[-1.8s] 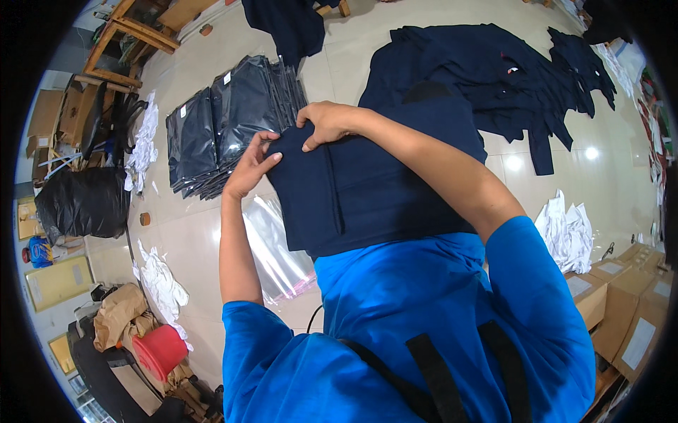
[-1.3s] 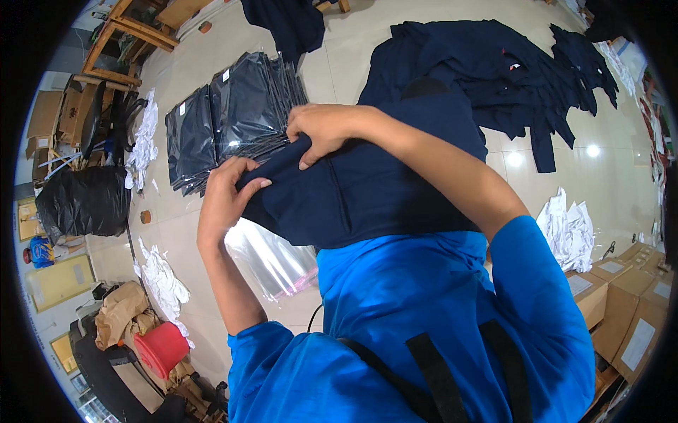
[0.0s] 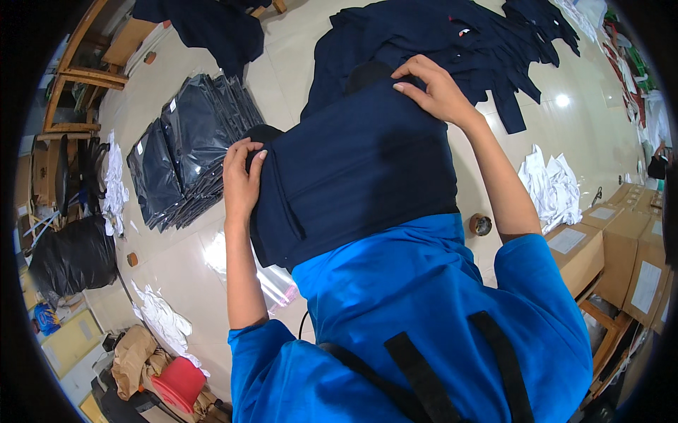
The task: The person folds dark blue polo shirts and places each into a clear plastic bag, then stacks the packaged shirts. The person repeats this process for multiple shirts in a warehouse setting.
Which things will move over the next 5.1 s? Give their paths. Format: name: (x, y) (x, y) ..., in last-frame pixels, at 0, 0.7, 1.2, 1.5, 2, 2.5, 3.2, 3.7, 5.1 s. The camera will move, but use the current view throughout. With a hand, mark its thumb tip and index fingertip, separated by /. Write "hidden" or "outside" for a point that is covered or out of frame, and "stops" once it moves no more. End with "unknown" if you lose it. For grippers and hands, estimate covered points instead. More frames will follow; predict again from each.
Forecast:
dark blue polo shirt: (358, 169) (370, 164) (375, 172) (372, 167) (380, 155) (381, 158) (410, 118) (338, 159) (312, 163)
left hand: (260, 151)/(256, 148) (315, 167)/(305, 133) (411, 89)/(389, 71) (410, 98)/(391, 77) (413, 78)/(412, 81) (418, 73)/(411, 74) outside (258, 97)/(276, 80) (238, 169)/(229, 159)
right hand: (398, 85)/(399, 79) (425, 99)/(422, 79) (449, 171)/(433, 196) (447, 165)/(438, 174) (452, 161)/(447, 148) (460, 179)/(454, 160) (550, 107)/(568, 98) (406, 211)/(389, 202) (322, 240)/(298, 230)

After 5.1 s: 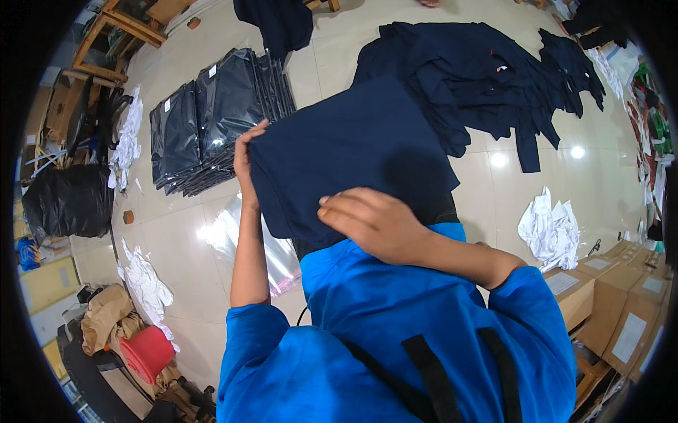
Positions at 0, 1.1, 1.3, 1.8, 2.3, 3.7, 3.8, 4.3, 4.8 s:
dark blue polo shirt: (350, 153) (361, 172) (362, 171) (360, 170) (362, 173) (365, 183) (365, 182) (362, 176) (364, 176)
left hand: (270, 145)/(263, 133) (318, 201)/(292, 185) (316, 216)/(300, 210) (290, 225)/(309, 225) (290, 232)/(298, 232) (284, 167)/(278, 173) (279, 139)/(274, 147) (272, 118)/(262, 122) (279, 122)/(265, 123)
right hand: (347, 227)/(327, 213) (423, 169)/(432, 159) (426, 179)/(435, 176) (430, 178)/(441, 164) (438, 181)/(445, 163) (388, 81)/(401, 84) (383, 78)/(396, 85) (388, 75)/(389, 81) (396, 82)/(405, 71)

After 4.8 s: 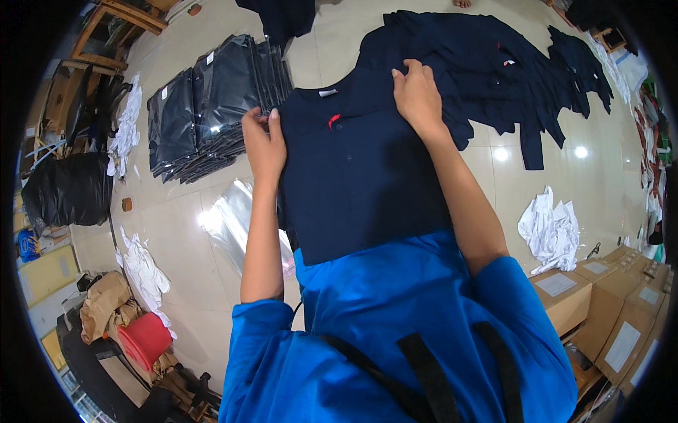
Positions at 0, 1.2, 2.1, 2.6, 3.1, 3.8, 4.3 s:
dark blue polo shirt: (360, 169) (354, 172) (357, 168) (359, 166) (360, 168) (346, 156) (356, 148)
left hand: (273, 113)/(260, 113) (313, 189)/(292, 155) (350, 206)/(338, 158) (354, 197)/(330, 154) (296, 135)/(290, 140) (284, 127)/(284, 105) (269, 134)/(299, 100)
right hand: (396, 72)/(405, 62) (397, 146)/(411, 115) (387, 141)/(402, 116) (391, 137)/(409, 113) (386, 112)/(406, 101) (375, 116)/(369, 83) (376, 121)/(399, 79)

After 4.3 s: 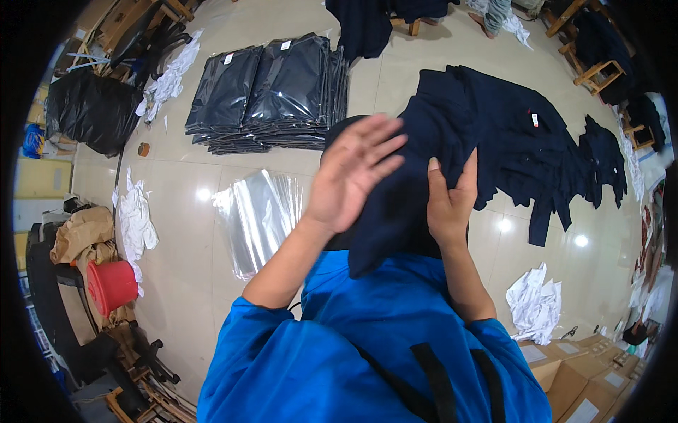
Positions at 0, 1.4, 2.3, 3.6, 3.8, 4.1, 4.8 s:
dark blue polo shirt: (408, 180) (437, 175) (479, 208) (451, 226) (456, 228) (465, 228) (463, 253)
clear plastic bag: hidden (257, 218) (364, 174) (376, 182) (375, 181) (360, 174) (437, 127)
left hand: (347, 138)/(379, 120) (246, 236)/(248, 238) (422, 202)/(430, 188) (316, 192)/(315, 187) (325, 194)/(318, 184) (310, 161)/(295, 156) (397, 221)/(405, 186)
right hand: (434, 163)/(462, 134) (460, 164)/(480, 136) (498, 205)/(488, 169) (459, 203)/(451, 176) (466, 207)/(459, 178) (480, 211)/(474, 180) (478, 247)/(460, 205)

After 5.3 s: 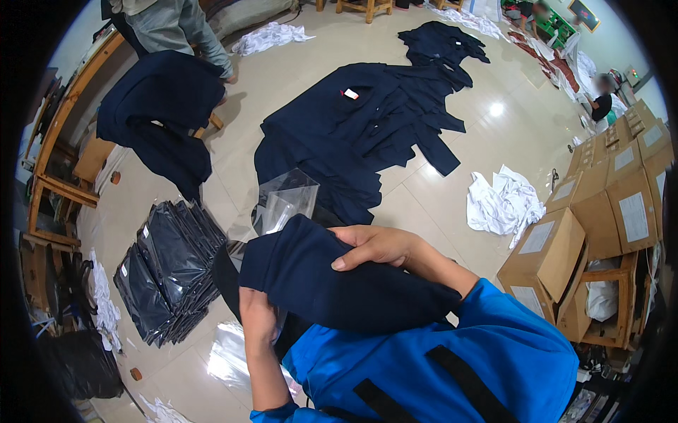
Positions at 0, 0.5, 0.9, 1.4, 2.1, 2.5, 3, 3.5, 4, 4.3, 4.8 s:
dark blue polo shirt: (339, 283) (347, 282) (344, 279) (355, 272) (373, 285) (335, 258) (328, 254) (322, 266) (317, 262) (323, 258) (347, 266)
clear plastic bag: (282, 206) (292, 196) (280, 205) (277, 205) (288, 205) (300, 201) (290, 206) (291, 214) (294, 224) (289, 213) (297, 218)
left hand: (265, 272)/(263, 258) (309, 276)/(303, 258) (291, 261)/(284, 243) (263, 229)/(266, 205) (363, 250)/(352, 210) (284, 232)/(287, 219) (293, 252)/(277, 229) (273, 253)/(273, 229) (280, 270)/(283, 247) (291, 270)/(297, 248) (313, 277)/(323, 267)
right hand: (337, 270)/(307, 249) (345, 272)/(314, 252) (347, 266)/(323, 238) (352, 257)/(334, 228) (342, 228)/(332, 210) (325, 227)/(311, 204) (319, 224)/(307, 208) (316, 234)/(306, 215) (311, 235)/(312, 215) (318, 223)/(311, 215) (333, 234)/(341, 213)

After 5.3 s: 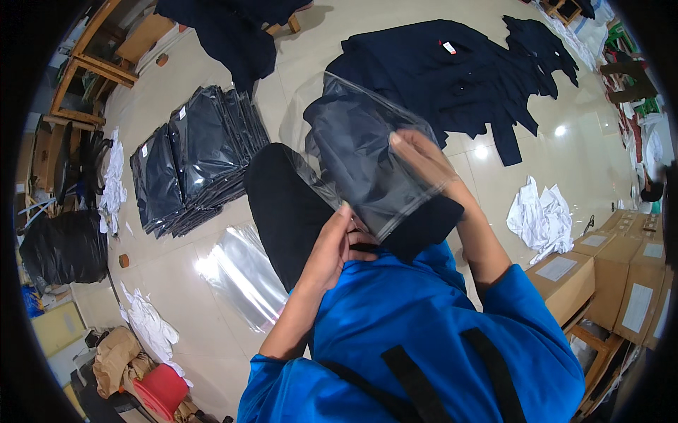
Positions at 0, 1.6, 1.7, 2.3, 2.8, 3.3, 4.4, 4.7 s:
dark blue polo shirt: (379, 174) (391, 169) (392, 169) (380, 171) (384, 172) (369, 180) (353, 177) (360, 176)
clear plastic bag: (362, 157) (381, 169) (382, 169) (368, 177) (372, 169) (359, 179) (347, 177) (350, 178)
left hand: (348, 206)/(367, 210) (311, 150)/(311, 120) (312, 151)/(312, 120) (330, 178)/(313, 142) (308, 185)/(318, 154) (268, 199)/(313, 162) (285, 198)/(308, 170) (284, 193)/(304, 167)
right hand: (389, 149)/(396, 140) (415, 217)/(430, 174) (419, 213)/(434, 171) (422, 209)/(437, 182) (414, 210)/(427, 182) (362, 229)/(353, 215) (294, 188)/(279, 168) (313, 185)/(297, 154)

